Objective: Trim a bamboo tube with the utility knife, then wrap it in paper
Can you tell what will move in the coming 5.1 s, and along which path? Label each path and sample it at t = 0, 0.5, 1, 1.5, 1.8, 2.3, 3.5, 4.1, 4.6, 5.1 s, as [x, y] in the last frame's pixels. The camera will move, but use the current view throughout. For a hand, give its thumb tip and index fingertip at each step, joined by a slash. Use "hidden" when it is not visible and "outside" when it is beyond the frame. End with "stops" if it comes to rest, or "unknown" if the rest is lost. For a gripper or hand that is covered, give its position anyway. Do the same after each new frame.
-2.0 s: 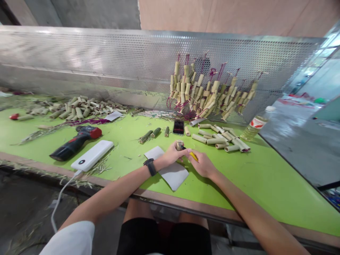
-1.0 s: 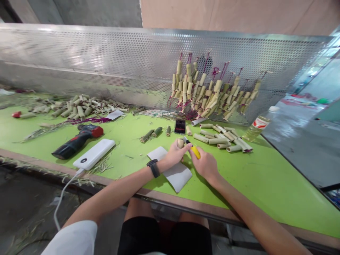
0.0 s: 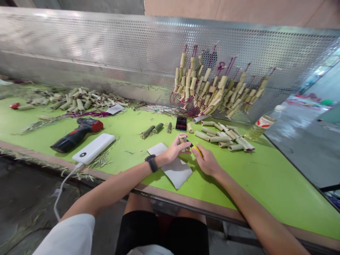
left hand: [192, 143]/[187, 137] [197, 145]/[187, 144] [197, 144]/[187, 145] [193, 139]/[183, 141] [193, 139]/[184, 141] [195, 145]/[186, 139] [196, 144]/[188, 145] [197, 150]/[187, 149] [195, 146]/[183, 147] [197, 148]/[185, 145]

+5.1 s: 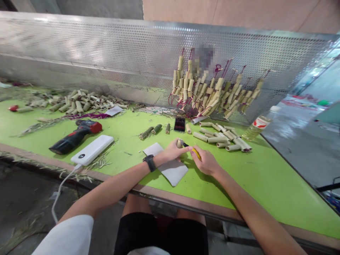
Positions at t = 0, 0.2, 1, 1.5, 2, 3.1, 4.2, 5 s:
right hand: [189, 152]/[190, 156] [189, 152]/[189, 156] [190, 151]/[191, 154] [189, 151]/[189, 154] [195, 146]/[197, 152] [192, 149]/[193, 156] [194, 147]/[194, 151] [192, 148]/[193, 152]

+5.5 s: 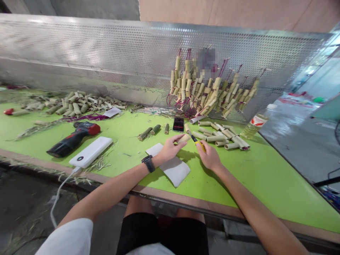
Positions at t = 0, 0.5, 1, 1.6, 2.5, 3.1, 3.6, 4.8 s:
yellow utility knife: [199, 143] [199, 144] [198, 145] [195, 150] [202, 143] [195, 148] [194, 150] [199, 146]
left hand: [188, 142]/[186, 136] [188, 143]/[182, 137] [181, 132]/[184, 137] [180, 131]/[185, 141] [182, 136]/[182, 145] [184, 137]/[183, 147] [182, 136]/[182, 148] unknown
right hand: [196, 143]/[196, 147] [196, 143]/[195, 147] [195, 145]/[195, 149] [191, 151]/[189, 151] [199, 143]/[199, 147] [198, 142]/[201, 157] [197, 142]/[200, 158] [202, 140]/[204, 156]

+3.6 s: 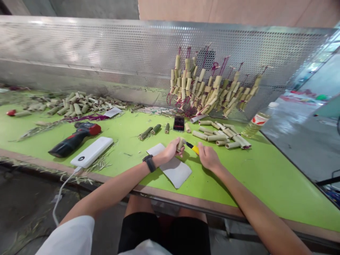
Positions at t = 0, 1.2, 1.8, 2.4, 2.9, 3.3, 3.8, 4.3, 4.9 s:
yellow utility knife: [195, 149] [200, 145] [202, 145] [200, 146] [197, 148] [197, 149] [197, 150] [196, 150] [197, 146]

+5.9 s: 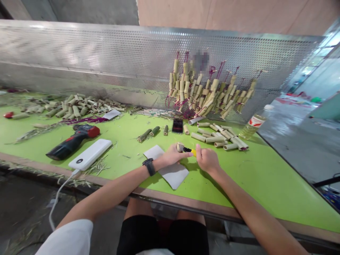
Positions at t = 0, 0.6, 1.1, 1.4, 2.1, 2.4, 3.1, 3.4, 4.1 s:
left hand: [195, 154]/[182, 155] [194, 150]/[180, 156] [194, 147]/[184, 150] [193, 147]/[183, 150] [196, 155]/[184, 154] [196, 154]/[181, 154] [193, 148]/[184, 146] [192, 147]/[185, 144] [193, 147]/[186, 141]

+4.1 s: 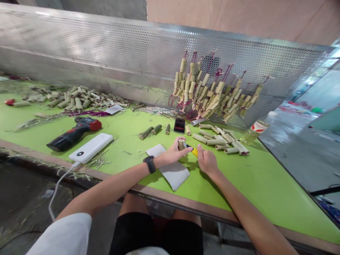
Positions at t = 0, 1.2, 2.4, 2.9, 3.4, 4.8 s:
left hand: [194, 148]/[187, 142] [196, 154]/[184, 145] [196, 153]/[186, 143] [197, 155]/[186, 145] [194, 152]/[182, 147] [197, 153]/[185, 150]

